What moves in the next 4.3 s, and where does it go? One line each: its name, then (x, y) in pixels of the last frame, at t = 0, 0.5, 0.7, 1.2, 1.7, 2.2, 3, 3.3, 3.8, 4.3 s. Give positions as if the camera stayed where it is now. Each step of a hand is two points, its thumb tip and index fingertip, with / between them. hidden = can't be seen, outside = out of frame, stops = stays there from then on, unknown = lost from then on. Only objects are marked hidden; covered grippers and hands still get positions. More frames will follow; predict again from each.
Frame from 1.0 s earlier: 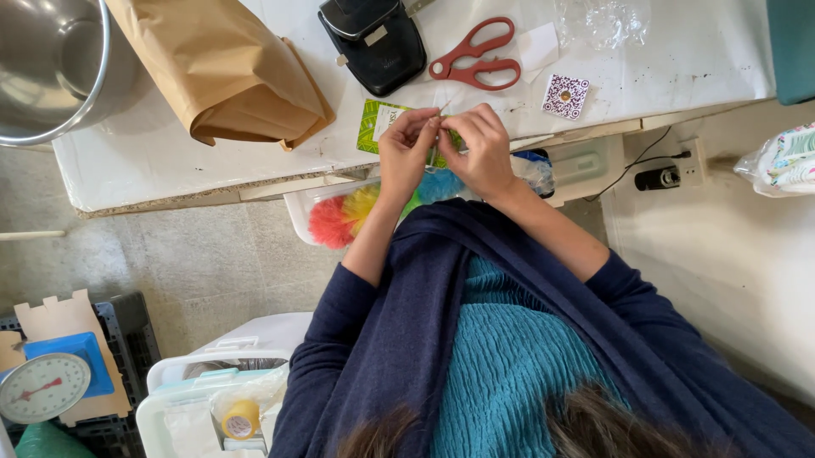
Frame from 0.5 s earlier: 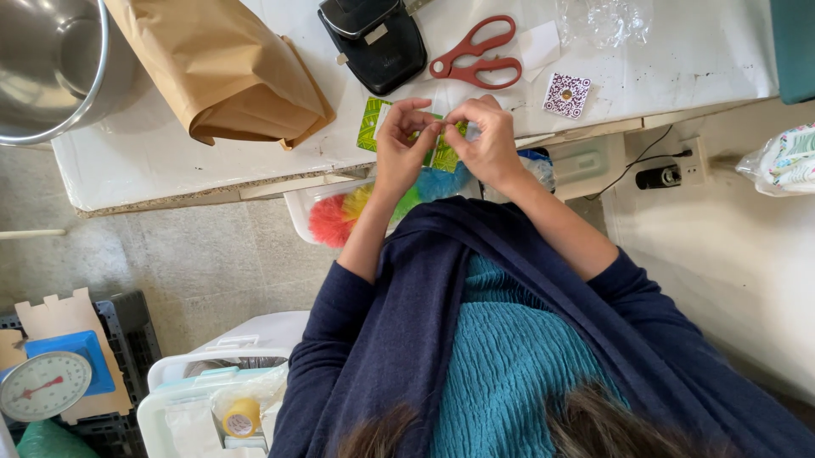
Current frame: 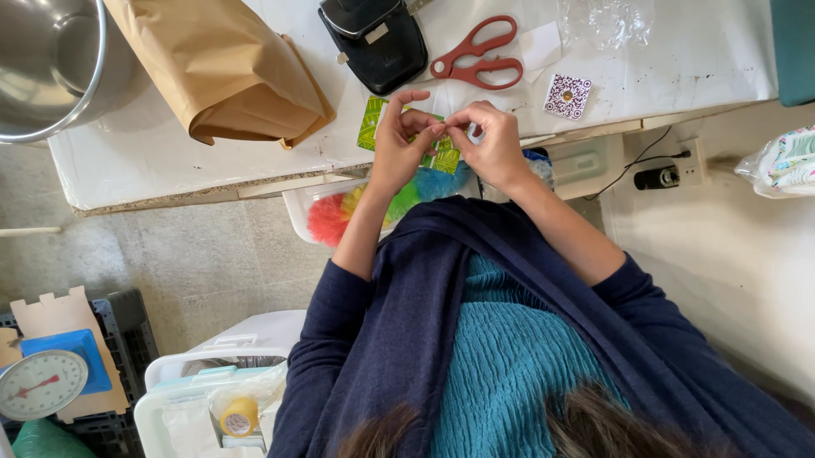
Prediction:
thin gold string: (443, 126) (446, 121) (454, 118) (458, 119) stops
left hand: (441, 126)/(427, 94) (439, 118)/(439, 105) (446, 123)/(451, 109) (465, 132)/(458, 119) (451, 125)/(456, 108) (450, 129)/(459, 112) (459, 120)/(457, 115) (453, 128)/(456, 112) (454, 129)/(457, 120) (456, 124)/(456, 130)
right hand: (447, 128)/(446, 124) (447, 122)/(451, 119) (456, 112)/(461, 109) (460, 109)/(465, 105) (465, 108)/(470, 104) (466, 106)/(473, 102) (458, 115)/(465, 109) (461, 112)/(465, 106) (461, 117)/(463, 108) (460, 122)/(461, 117)

